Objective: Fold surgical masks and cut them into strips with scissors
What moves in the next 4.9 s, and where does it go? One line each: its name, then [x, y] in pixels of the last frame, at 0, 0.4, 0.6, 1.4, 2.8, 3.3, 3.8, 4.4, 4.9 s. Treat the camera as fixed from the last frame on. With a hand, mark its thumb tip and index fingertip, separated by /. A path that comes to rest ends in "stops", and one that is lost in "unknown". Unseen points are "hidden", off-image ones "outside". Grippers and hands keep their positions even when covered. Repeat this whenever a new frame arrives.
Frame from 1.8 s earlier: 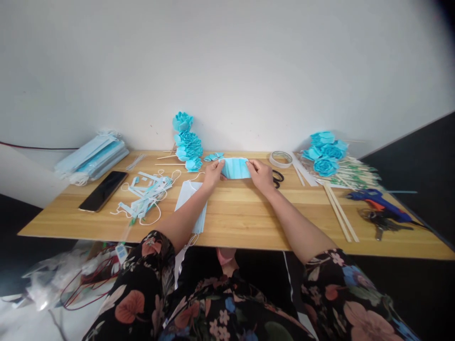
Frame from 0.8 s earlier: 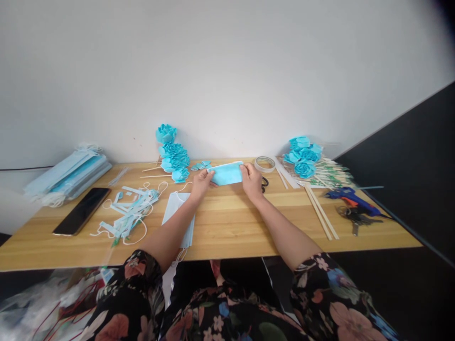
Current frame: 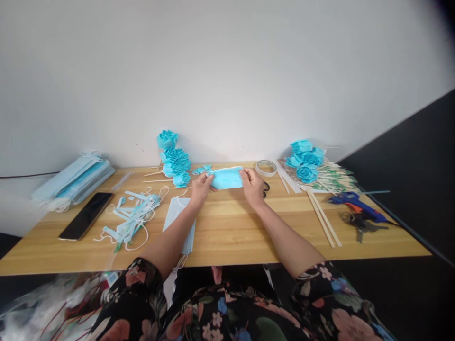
left hand: [215, 174]/[214, 179] [208, 170]/[207, 169] [213, 173]/[207, 162] [225, 182]/[221, 179] [215, 174]/[212, 175] [218, 176]/[215, 178] [223, 181]/[220, 182] [220, 177]/[217, 179] [218, 176]/[216, 178]
right hand: [241, 171]/[240, 175] [239, 171]/[238, 176] [234, 175]/[232, 179] [228, 179]/[228, 181] [231, 177]/[232, 177] [239, 170]/[245, 182] [236, 172]/[243, 184] [239, 170]/[247, 182] [240, 170]/[247, 182]

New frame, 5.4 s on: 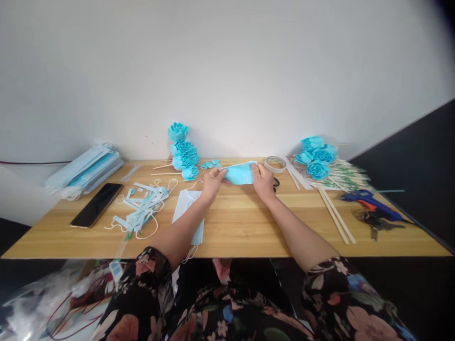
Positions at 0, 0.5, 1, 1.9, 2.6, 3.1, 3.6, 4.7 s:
light blue surgical mask piece: [239, 174] [239, 177] [238, 173] [233, 179] [230, 184] stops
left hand: [231, 169]/[226, 174] [229, 170]/[226, 173] [228, 168]/[224, 172] [225, 168]/[223, 164] [224, 179]/[223, 181] stops
right hand: [251, 164]/[257, 177] [250, 165]/[255, 177] [249, 164]/[256, 177] [243, 168]/[252, 179] [327, 135]/[326, 138] [313, 165]/[328, 159] [309, 161]/[317, 157] [316, 169]/[333, 154]

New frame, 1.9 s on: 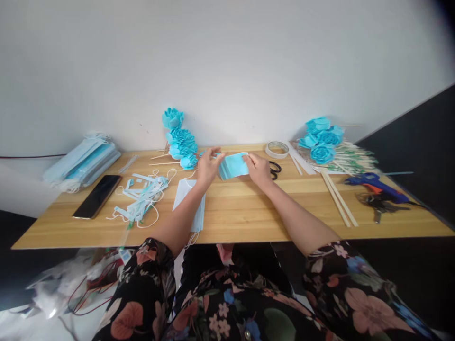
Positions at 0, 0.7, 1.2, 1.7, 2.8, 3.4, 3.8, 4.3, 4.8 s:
light blue surgical mask piece: [233, 166] [229, 172] [230, 171] [229, 171] [228, 170] [229, 172] [238, 181] [237, 185] [237, 185]
left hand: [224, 155]/[222, 151] [224, 166]/[222, 169] [224, 166]/[222, 169] [224, 165]/[222, 169] [223, 164]/[221, 168] [223, 166]/[225, 168] [232, 176]/[240, 172] [242, 190]/[263, 177] [279, 170]/[290, 160]
right hand: [243, 154]/[252, 165] [334, 115]/[333, 118] [318, 148]/[334, 142] [314, 144]/[322, 140] [321, 153]/[339, 136] [320, 155]/[345, 138] [325, 147]/[350, 130] [322, 139]/[338, 125] unknown

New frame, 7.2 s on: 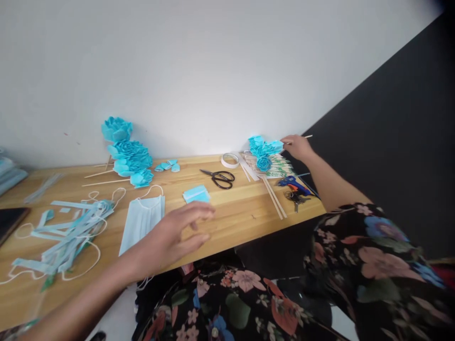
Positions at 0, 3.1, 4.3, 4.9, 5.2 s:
blue handmade rose on a stick: [274, 147] hidden [271, 134] [268, 142] [268, 142]

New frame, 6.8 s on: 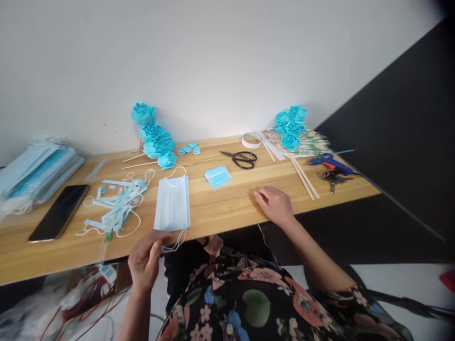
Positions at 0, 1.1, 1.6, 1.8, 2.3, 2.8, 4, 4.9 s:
left hand: [160, 239]/[168, 239] [159, 245]/[169, 242] [160, 244]/[170, 243] [156, 248]/[168, 247] [237, 152]/[235, 159] [280, 129]/[279, 133] [273, 129]/[275, 130] [275, 128]/[277, 129]
right hand: [255, 192]/[258, 201] [255, 192]/[259, 200] [255, 192]/[258, 200] [261, 191]/[261, 196] [295, 131]/[321, 102] [290, 132]/[308, 106] [297, 123]/[312, 103] [302, 121]/[317, 102]

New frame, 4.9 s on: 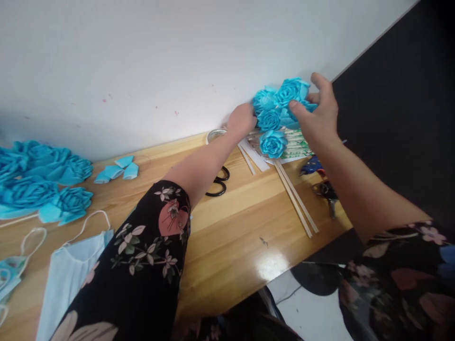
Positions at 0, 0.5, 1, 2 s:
blue handmade rose on a stick: [292, 94] [293, 95] [294, 96] [295, 112]
left hand: [250, 118]/[253, 118] [243, 123]/[244, 121] [263, 118]/[271, 116] [214, 149]/[221, 149]
right hand: [287, 107]/[309, 75] [286, 109]/[307, 79] [286, 109]/[306, 80] [304, 90]/[291, 88]

